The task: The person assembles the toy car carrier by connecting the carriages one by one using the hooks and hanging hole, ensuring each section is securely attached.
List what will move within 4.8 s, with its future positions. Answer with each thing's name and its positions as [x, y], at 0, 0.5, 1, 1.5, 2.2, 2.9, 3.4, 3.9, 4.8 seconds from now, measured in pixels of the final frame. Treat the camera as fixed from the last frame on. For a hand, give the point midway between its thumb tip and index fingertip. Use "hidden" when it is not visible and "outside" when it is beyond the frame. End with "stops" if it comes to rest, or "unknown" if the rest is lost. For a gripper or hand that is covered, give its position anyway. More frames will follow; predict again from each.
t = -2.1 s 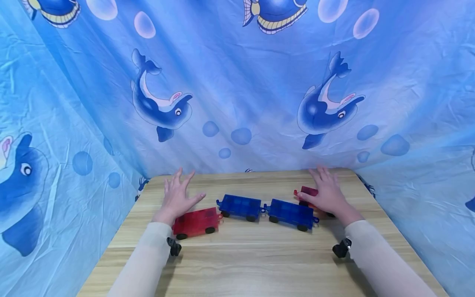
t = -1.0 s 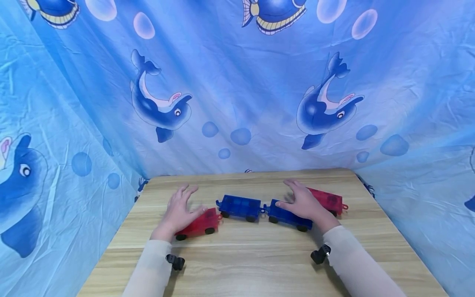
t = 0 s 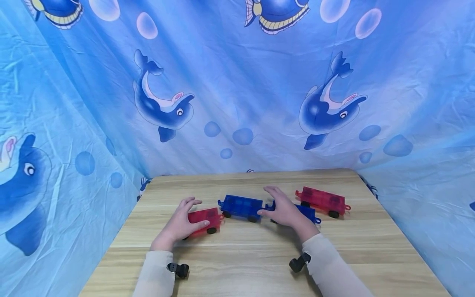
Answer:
red toy carriage: [197, 223] [198, 222] [198, 222] [195, 220] [187, 210] [193, 210] stops
left hand: [200, 213] [201, 220] [200, 222] [197, 219] [190, 208] [194, 207] [196, 208] [195, 210] [193, 211]
right hand: [257, 201] [249, 207] [249, 211] [250, 213] [248, 213] stops

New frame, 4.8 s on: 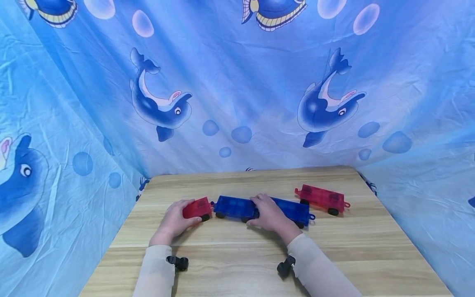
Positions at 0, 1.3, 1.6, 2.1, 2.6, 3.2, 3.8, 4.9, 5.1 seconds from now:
red toy carriage: [190, 213] [177, 215] [175, 215] [174, 215] [174, 216] [174, 216] [174, 216] [170, 218] [168, 218]
blue toy carriage: [236, 208] [224, 208] [222, 208] [222, 209] [222, 209] [222, 209] [222, 209] [219, 206] [218, 206]
left hand: [192, 210] [180, 214] [177, 214] [177, 214] [183, 205] [206, 203] [227, 209] stops
right hand: [244, 212] [272, 208] [274, 210] [275, 211] [274, 211] [275, 209] [275, 209] [273, 207] [271, 207]

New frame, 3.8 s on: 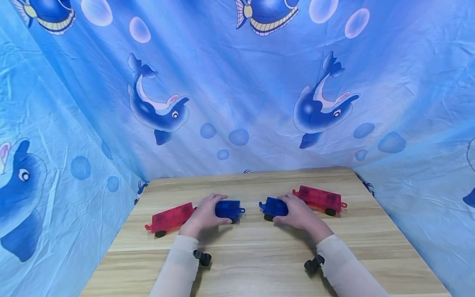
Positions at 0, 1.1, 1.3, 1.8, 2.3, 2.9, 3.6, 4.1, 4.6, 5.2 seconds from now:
red toy carriage: [172, 219] [168, 220] [166, 221] stops
blue toy carriage: [220, 210] [217, 208] [216, 208] [215, 207] stops
blue toy carriage: [286, 210] [285, 209] [282, 208] [276, 207] [271, 206] [266, 206] [263, 207] [259, 208] stops
right hand: [272, 210] [271, 208] [269, 208] [263, 207] [258, 207] [253, 206] [248, 207] [245, 208] stops

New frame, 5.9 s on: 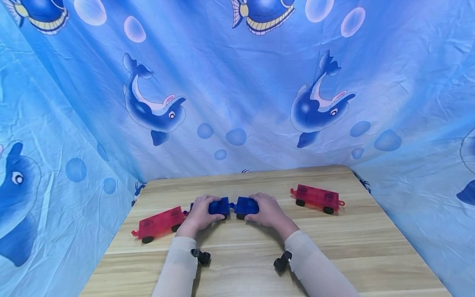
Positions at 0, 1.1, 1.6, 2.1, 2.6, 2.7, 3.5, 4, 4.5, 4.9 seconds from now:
left hand: [218, 208] [217, 210] [215, 210] [215, 210] [212, 210] [212, 210] [211, 210] [220, 206] [234, 203] [242, 204]
right hand: [243, 208] [247, 207] [259, 202] [280, 194] [293, 193] [296, 193] [304, 195] stops

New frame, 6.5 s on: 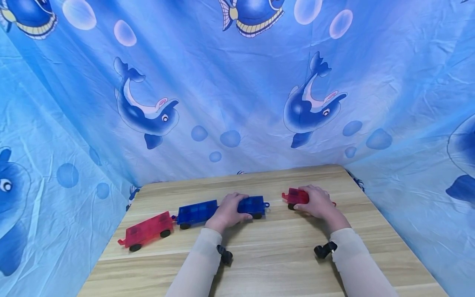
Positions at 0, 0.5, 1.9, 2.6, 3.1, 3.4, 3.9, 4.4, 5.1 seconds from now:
red toy carriage: [308, 199] [305, 200] [294, 204] stops
right hand: [294, 198] [291, 199] [279, 204] [276, 205] stops

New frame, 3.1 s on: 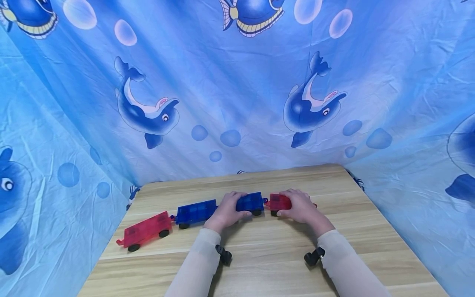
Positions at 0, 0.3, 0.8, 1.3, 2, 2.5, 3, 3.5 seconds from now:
red toy carriage: [147, 230] [147, 230] [147, 230] [147, 230] [147, 230] [153, 228] [160, 226] [164, 224]
blue toy carriage: [197, 213] [197, 213] [197, 213] [197, 213] [197, 213] [202, 211] [208, 210] [212, 211]
blue toy carriage: [243, 204] [243, 204] [243, 204] [243, 205] [244, 206] [248, 206] [255, 205] [259, 206]
red toy carriage: [290, 204] [290, 204] [290, 204] [290, 204] [292, 204] [296, 204] [302, 203] [307, 203]
right hand: [275, 205] [275, 205] [275, 205] [275, 205] [276, 206] [282, 206] [289, 206] [294, 206]

